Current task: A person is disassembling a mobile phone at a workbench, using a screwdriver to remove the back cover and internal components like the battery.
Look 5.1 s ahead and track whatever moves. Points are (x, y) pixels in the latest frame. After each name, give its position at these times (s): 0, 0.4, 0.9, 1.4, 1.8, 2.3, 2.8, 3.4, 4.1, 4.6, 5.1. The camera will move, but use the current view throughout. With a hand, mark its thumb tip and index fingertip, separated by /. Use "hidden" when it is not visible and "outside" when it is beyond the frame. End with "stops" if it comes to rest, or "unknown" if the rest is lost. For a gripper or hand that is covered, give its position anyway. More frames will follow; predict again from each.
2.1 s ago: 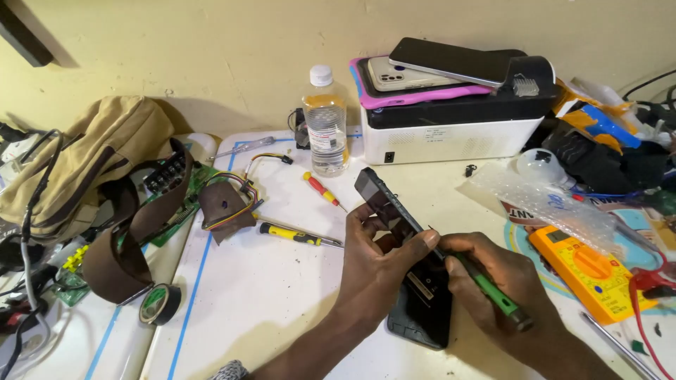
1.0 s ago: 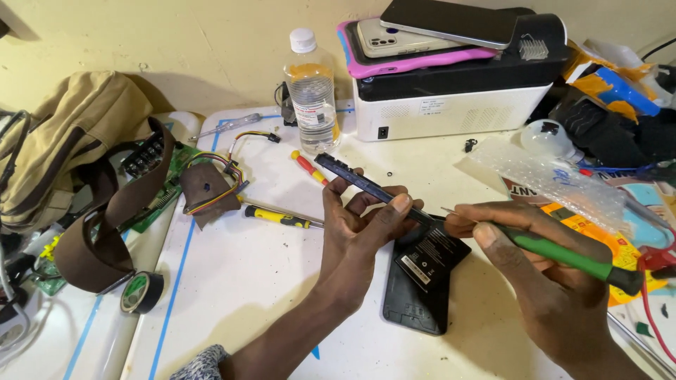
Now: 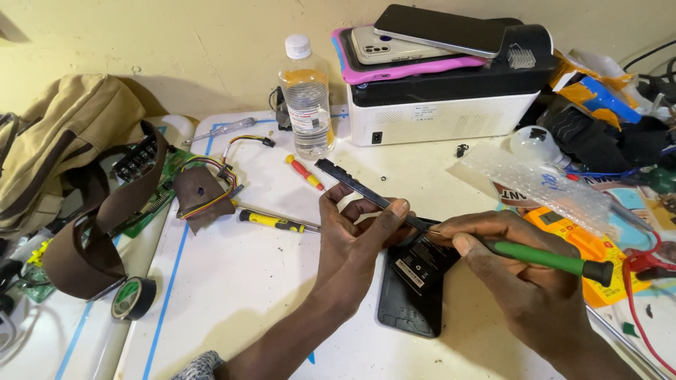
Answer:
black smartphone body with white barcode label: (378, 202) (376, 202) (374, 204) (372, 204) (377, 208) (379, 212) (384, 209) (392, 209) (388, 210) (388, 210) (383, 211)
green-handled screwdriver: (523, 253) (482, 305) (517, 250) (515, 266) (511, 278) (486, 324) (518, 270) (531, 262) (505, 309) (530, 289) (494, 322)
black plastic upper inner cover with camera lenses: (337, 173) (333, 181) (331, 180) (329, 183) (334, 181) (340, 182) (344, 177) (351, 174) (350, 171) (350, 171) (346, 177)
left hand: (398, 203)/(357, 184) (403, 203)/(360, 199) (401, 204)/(358, 202) (403, 205)/(357, 201) (408, 212)/(361, 203) (419, 228)/(367, 203) (423, 236)/(372, 194) (435, 246)/(385, 194) (435, 245)/(376, 185) (440, 243)/(375, 186) (425, 250)/(384, 207)
right hand: (463, 240)/(445, 234) (435, 254)/(431, 240) (455, 236)/(438, 229) (451, 242)/(435, 233) (445, 249)/(435, 235) (440, 277)/(425, 263) (447, 251)/(437, 235) (458, 243)/(458, 234) (443, 261)/(444, 260) (457, 251)/(454, 234) (430, 270)/(427, 264)

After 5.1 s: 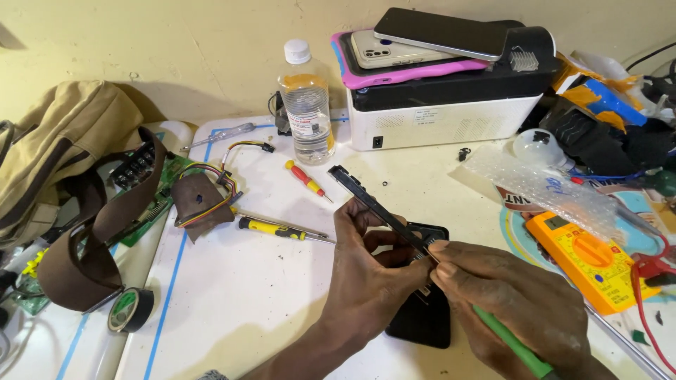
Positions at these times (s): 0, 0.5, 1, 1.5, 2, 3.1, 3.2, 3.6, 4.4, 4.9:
black smartphone body with white barcode label: (386, 217) (385, 220) (395, 220) (396, 222) (392, 227) (394, 229) (376, 214) (379, 216) (362, 216) (359, 219)
green-handled screwdriver: (503, 334) (510, 316) (544, 264) (551, 274) (525, 274) (497, 251) (472, 290) (550, 248) (504, 234) (484, 236)
small black plastic lower inner cover: hidden hidden (440, 268) (434, 273) (446, 263) (452, 263) (439, 277) (468, 278) (452, 263) (442, 281)
black plastic upper inner cover with camera lenses: (348, 183) (347, 186) (364, 187) (369, 186) (353, 194) (356, 199) (340, 188) (342, 187) (339, 177) (336, 183)
left hand: (429, 258)/(386, 212) (427, 263)/(381, 205) (429, 295)/(409, 181) (404, 299)/(420, 182) (421, 239)/(423, 203) (427, 230)/(431, 220) (405, 216)/(402, 199) (400, 214)/(406, 200) (315, 177)/(383, 170) (367, 200)/(384, 176)
right hand: (435, 278)/(432, 273) (442, 285)/(425, 263) (469, 259)/(494, 254) (491, 258)/(485, 252) (479, 242)/(464, 245) (440, 255)/(474, 259) (416, 284)/(451, 292) (480, 243)/(486, 237) (465, 233)/(459, 226) (458, 237)/(445, 232)

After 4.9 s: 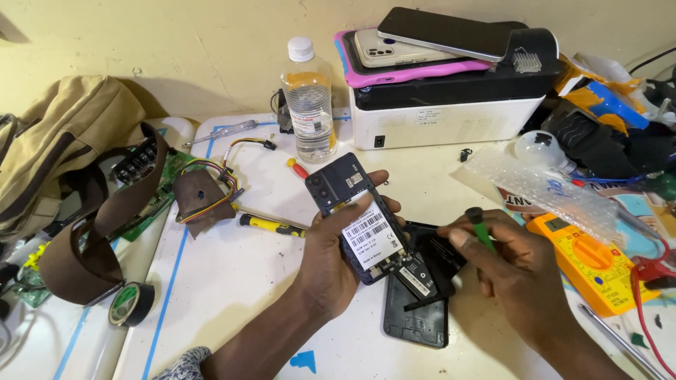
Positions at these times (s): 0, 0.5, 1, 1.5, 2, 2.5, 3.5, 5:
black smartphone body with white barcode label: (359, 218) (390, 241) (400, 257) (397, 247) (394, 246) (392, 247) (410, 268) (415, 279)
green-handled screwdriver: (484, 237) (533, 218) (538, 273) (524, 297) (521, 297) (490, 303) (518, 262) (465, 247)
small black plastic lower inner cover: (440, 281) (438, 304) stops
black plastic upper inner cover with camera lenses: (337, 182) (381, 195) (400, 206) (393, 199) (387, 200) (378, 203) (399, 219) (417, 232)
left hand: (367, 199)/(385, 175) (408, 248)/(380, 181) (413, 255)/(395, 173) (409, 239)/(383, 169) (409, 238)/(374, 177) (409, 230)/(367, 187) (423, 252)/(395, 201) (431, 260)/(416, 205)
right hand: (457, 237)/(445, 233) (503, 235)/(494, 210) (479, 257)/(496, 253) (461, 274)/(468, 271) (460, 272)/(466, 269) (442, 269)/(441, 254) (464, 253)/(463, 237) (438, 278)/(448, 254)

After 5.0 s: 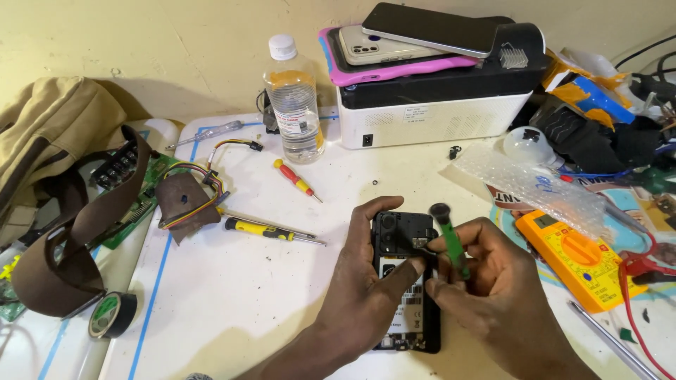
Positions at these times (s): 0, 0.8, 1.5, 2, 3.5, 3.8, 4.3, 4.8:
black smartphone body with white barcode label: (404, 281) (426, 249) (397, 210) (415, 220) (405, 230) (407, 233) (406, 237) (396, 232)
green-handled screwdriver: (453, 246) (525, 207) (479, 239) (554, 233) (558, 222) (557, 241) (529, 264) (512, 261)
black plastic upper inner cover with camera lenses: (405, 232) (442, 203) (403, 257) (430, 267) (402, 276) (402, 279) (399, 282) (392, 273)
left hand: (418, 262)/(403, 205) (428, 268)/(428, 211) (407, 202)/(405, 175) (435, 216)/(414, 186) (409, 215)/(372, 180) (417, 221)/(418, 203) (417, 229)/(420, 221) (405, 222)/(407, 215)
right hand: (427, 279)/(437, 253) (458, 241)/(474, 232) (441, 251)/(441, 253) (457, 253)/(518, 269) (561, 210)/(500, 241) (483, 239)/(475, 224) (457, 248)/(458, 231) (452, 257)/(447, 250)

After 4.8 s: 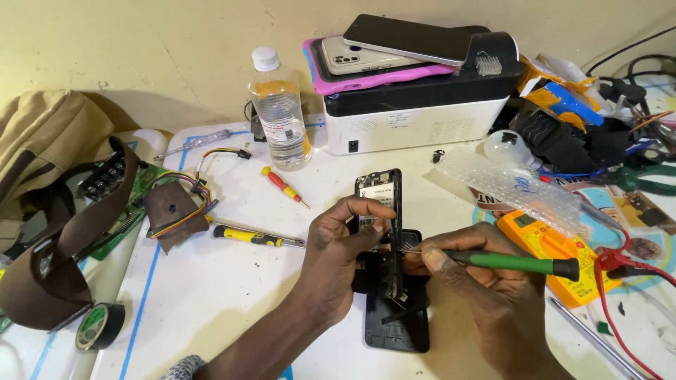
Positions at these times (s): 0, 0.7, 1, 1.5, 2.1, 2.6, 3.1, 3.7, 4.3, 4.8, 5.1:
black smartphone body with white barcode label: (379, 234) (381, 238) (382, 238) (369, 228) (362, 224) (370, 228) (377, 223) (419, 203) (451, 186) (449, 190) (445, 187)
green-handled screwdriver: (488, 260) (465, 248) (471, 243) (501, 256) (472, 298) (460, 261) (481, 255) (527, 234) (559, 225) stops
small black plastic lower inner cover: (407, 309) (407, 309) (407, 309) (407, 309) (407, 309) (407, 309) (407, 309) (407, 309) (407, 309) (415, 315) (379, 247)
black plastic upper inner cover with camera lenses: (376, 274) (374, 278) (379, 282) (373, 269) (372, 267) (369, 269) (350, 264) (344, 254) (336, 231) (329, 213) (329, 213)
left hand: (388, 224)/(389, 217) (387, 229)/(384, 218) (415, 237)/(391, 224) (388, 220)/(373, 218) (385, 219)/(372, 216) (377, 222)/(381, 212) (356, 215)/(384, 189) (320, 174)/(336, 212) (378, 249)/(418, 240) (404, 297)/(430, 289) (373, 247)/(392, 236)
right hand: (432, 257)/(427, 251) (436, 253)/(433, 256) (435, 251)/(435, 255) (441, 251)/(435, 253) (404, 274)/(399, 264) (420, 264)/(413, 260) (414, 251)/(421, 238) (459, 232)/(474, 218) (485, 216)/(500, 203) (482, 218)/(496, 205) (483, 221)/(495, 206)

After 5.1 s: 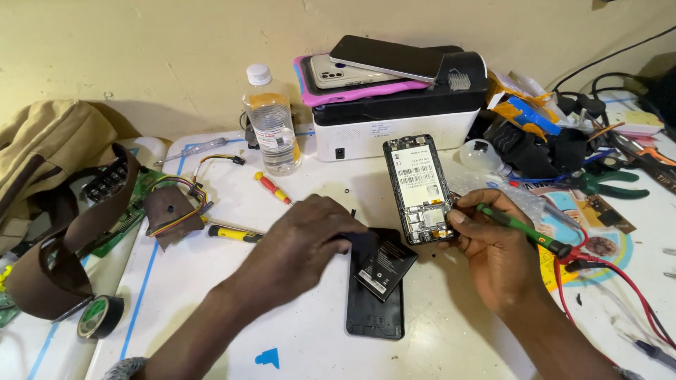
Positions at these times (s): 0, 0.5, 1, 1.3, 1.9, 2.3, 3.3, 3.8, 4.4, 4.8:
black smartphone body with white barcode label: (419, 189) (394, 204) (365, 203) (364, 206) (366, 209) (373, 212) (386, 219) (376, 211) (385, 215) (387, 215)
green-handled screwdriver: (515, 224) (495, 232) (504, 227) (482, 233) (477, 239) (457, 257) (439, 269) (445, 265) (448, 267) (436, 278)
left hand: (351, 240)/(368, 231) (389, 232)/(394, 212) (362, 226)/(365, 197) (357, 217)/(365, 195) (373, 241)/(373, 196) (383, 245)/(382, 199) (396, 258)/(402, 219) (387, 251)/(383, 200) (402, 263)/(398, 207) (397, 265)/(401, 229)
right hand: (453, 219)/(464, 206) (433, 232)/(443, 216) (478, 195)/(475, 208) (450, 208)/(453, 211) (435, 220)/(439, 211) (411, 244)/(423, 223) (411, 249)/(412, 248) (404, 252)/(415, 241) (404, 251)/(419, 244) (412, 254)/(407, 253)

